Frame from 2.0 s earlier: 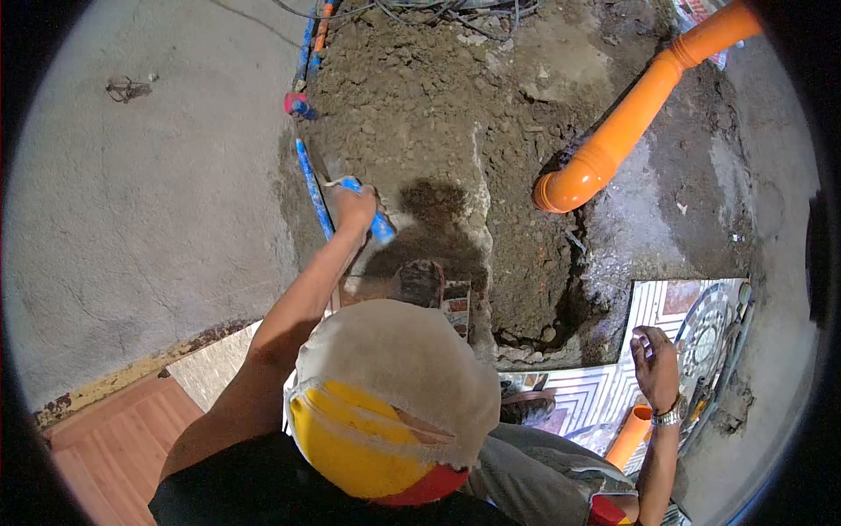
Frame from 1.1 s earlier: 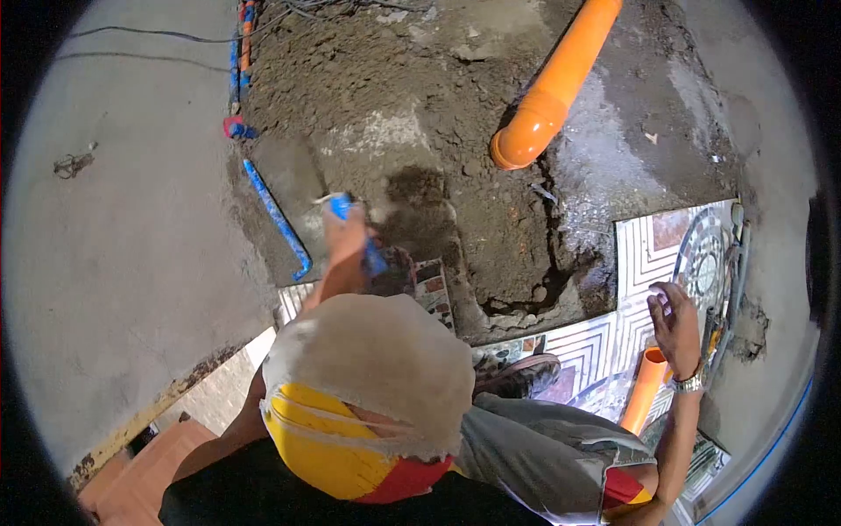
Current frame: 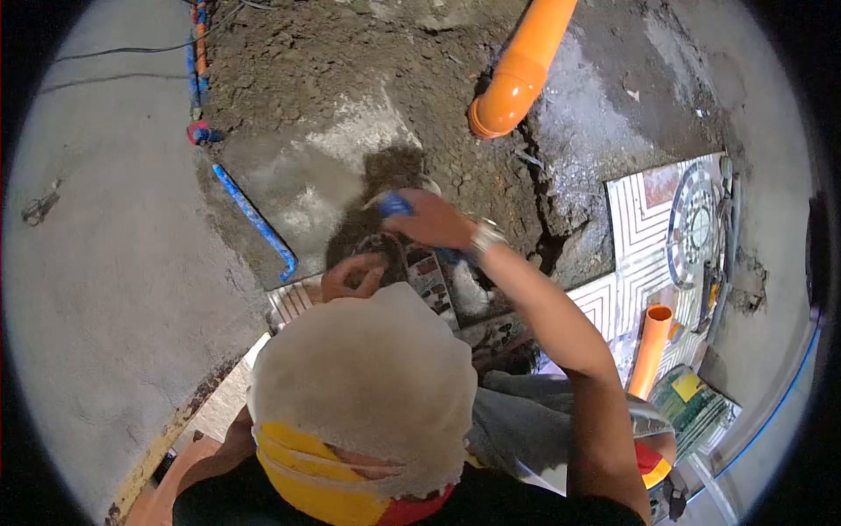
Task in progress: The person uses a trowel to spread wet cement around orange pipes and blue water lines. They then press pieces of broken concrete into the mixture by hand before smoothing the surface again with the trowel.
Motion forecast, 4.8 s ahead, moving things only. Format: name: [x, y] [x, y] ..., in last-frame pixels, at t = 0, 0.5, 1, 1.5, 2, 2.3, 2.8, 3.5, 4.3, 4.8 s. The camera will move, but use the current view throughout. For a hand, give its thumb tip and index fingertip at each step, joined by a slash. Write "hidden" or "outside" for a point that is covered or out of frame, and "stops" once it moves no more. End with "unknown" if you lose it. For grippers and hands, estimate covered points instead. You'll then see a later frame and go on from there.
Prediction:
trowel with blue handle: [381, 204] [476, 203] [341, 182] [299, 149] [259, 152] [297, 132] [392, 146] [410, 142] [268, 124] [249, 109]
left hand: [378, 263]/[378, 254] [396, 261]/[395, 254] [402, 264]/[401, 251] [401, 267]/[399, 250] [402, 276]/[401, 261] [400, 281]/[398, 268] [390, 269]/[389, 260] [395, 230]/[381, 191] [301, 125]/[294, 133] [276, 102]/[278, 109]
right hand: [388, 222]/[396, 210] [477, 217]/[490, 212] [344, 194]/[356, 186] [297, 164]/[314, 163] [251, 163]/[269, 163] [292, 148]/[318, 150] [378, 169]/[394, 172] [402, 157]/[408, 172] [652, 242]/[649, 244] [668, 239]/[671, 239]

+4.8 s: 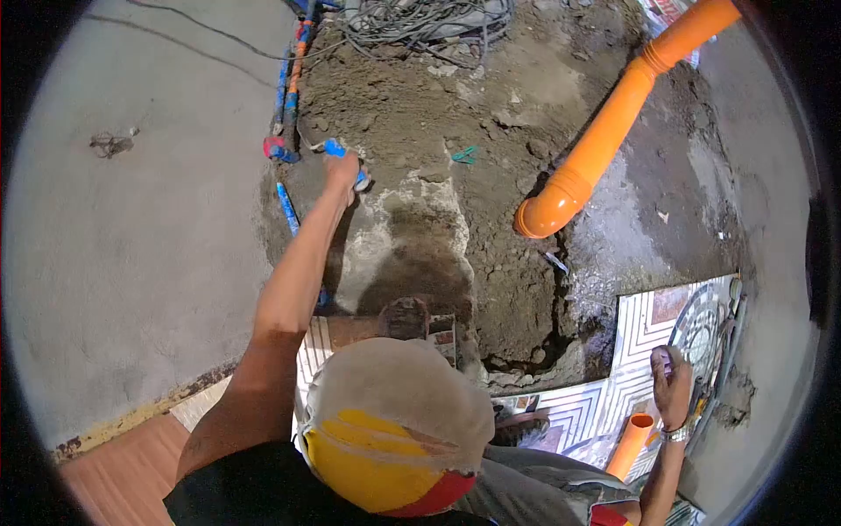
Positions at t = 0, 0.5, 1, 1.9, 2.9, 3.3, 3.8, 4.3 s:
trowel with blue handle: [330, 147] [316, 170] [341, 177] [409, 161] [413, 161] [341, 196] [337, 158] [362, 141]
left hand: [355, 151]/[355, 158] [339, 182]/[341, 191] [353, 212]/[347, 212] [412, 198]/[404, 190] [411, 199]/[404, 194] [360, 227]/[355, 230] [363, 170]/[363, 182] [375, 169]/[371, 174]
right hand: [659, 355]/[662, 355] [658, 346]/[660, 344] [664, 341]/[667, 339] [662, 345]/[665, 342] [661, 353]/[664, 348] [666, 374]/[670, 371] [670, 372]/[673, 371] [652, 353]/[654, 349]

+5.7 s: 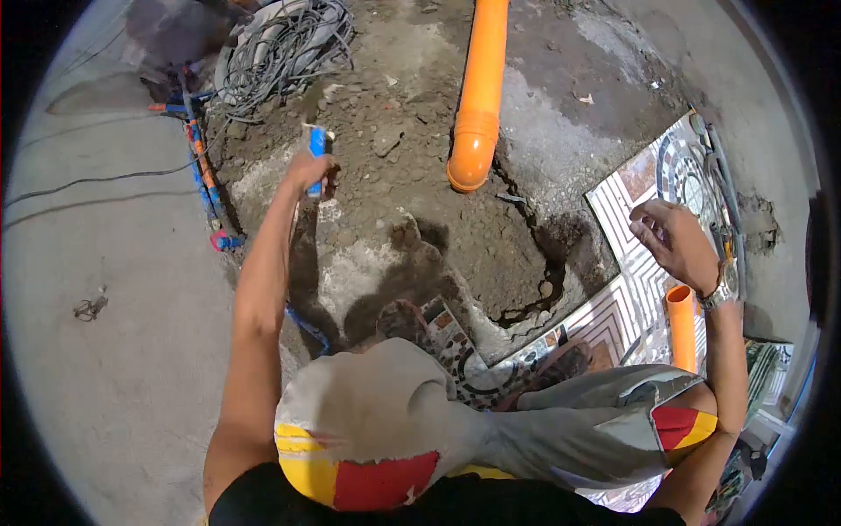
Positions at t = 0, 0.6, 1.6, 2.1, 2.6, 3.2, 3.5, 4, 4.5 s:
trowel with blue handle: [318, 134] [317, 179] [362, 229] [346, 153] [319, 168] [348, 116] [347, 136] [330, 150] [340, 132]
left hand: [335, 161]/[329, 170] [327, 211]/[325, 215] [361, 269]/[358, 262] [358, 154]/[362, 169] [334, 178]/[334, 189] [346, 141]/[341, 142] [347, 171]/[342, 175] [334, 188]/[329, 192] [330, 164]/[328, 164]
right hand: [639, 227]/[642, 222] [648, 237]/[650, 230] [627, 240]/[631, 233] [646, 249]/[649, 243] [642, 248]/[643, 243] [644, 261]/[641, 251] [622, 262]/[623, 255] [623, 251]/[624, 248] [621, 259]/[623, 254]

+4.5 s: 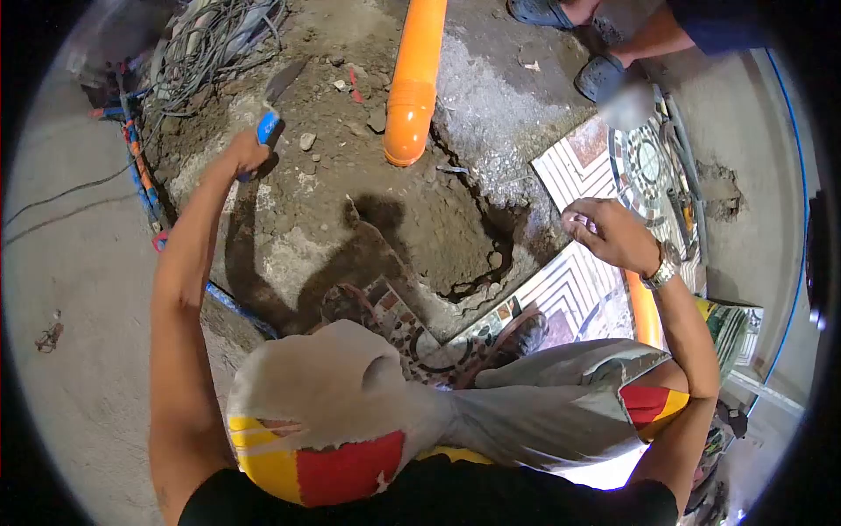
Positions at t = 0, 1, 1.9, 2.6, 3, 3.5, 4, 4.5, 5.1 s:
trowel with blue handle: [271, 116] [298, 80] [372, 239] [366, 231] [380, 250] [261, 206] [349, 152] [404, 214] [396, 212]
left hand: [262, 150]/[261, 150] [292, 111]/[289, 113] [394, 285]/[379, 269] [344, 310]/[341, 309] [351, 308]/[347, 309] [354, 310]/[349, 309] stops
right hand: [572, 228]/[574, 223] [566, 225]/[567, 221] [411, 270]/[424, 261] [370, 248]/[385, 240] [383, 264]/[400, 257] [273, 220]/[286, 224] [357, 157]/[366, 176] [400, 221]/[426, 236] [398, 231]/[417, 228]

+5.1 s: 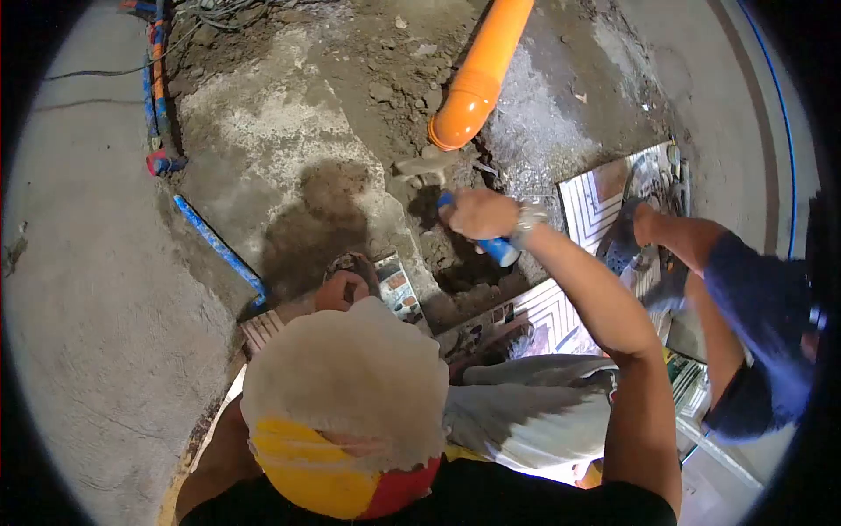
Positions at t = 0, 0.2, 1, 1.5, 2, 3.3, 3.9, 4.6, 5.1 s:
trowel with blue handle: [444, 196] [400, 104] [403, 133] [446, 179] [493, 235] [389, 133] [377, 126] [386, 120] [398, 169]
right hand: [444, 216]/[459, 218] [395, 115]/[417, 133] [411, 160]/[419, 161] [452, 201]/[463, 202] [500, 253]/[503, 249] [372, 144]/[374, 144] [361, 127]/[357, 133] [371, 119]/[369, 129] [391, 170]/[383, 180]

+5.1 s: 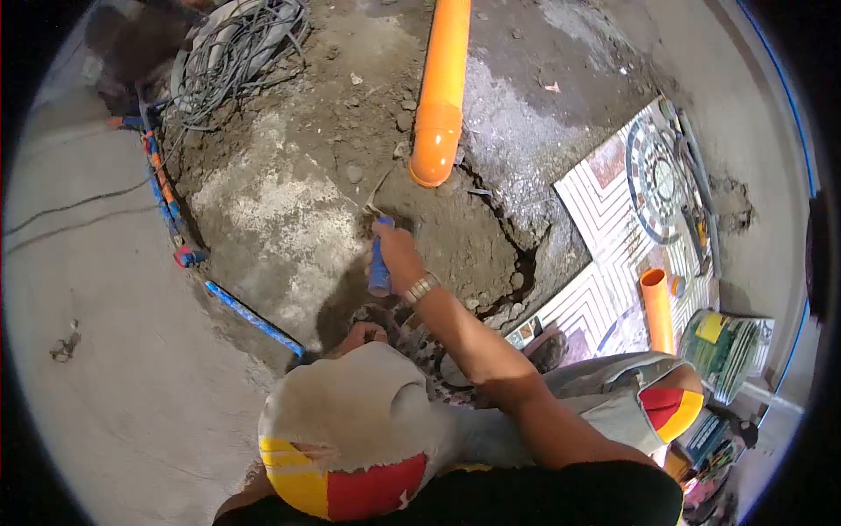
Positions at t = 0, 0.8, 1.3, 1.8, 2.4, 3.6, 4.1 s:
trowel with blue handle: [382, 221] [385, 188] [394, 197] [448, 239] [483, 246] [536, 265] [529, 215]
right hand: [376, 224]/[372, 235] [385, 206]/[407, 221] [395, 203]/[408, 218] [457, 257]/[468, 251] [507, 260]/[507, 250] [544, 279]/[546, 268] [533, 222]/[542, 223]

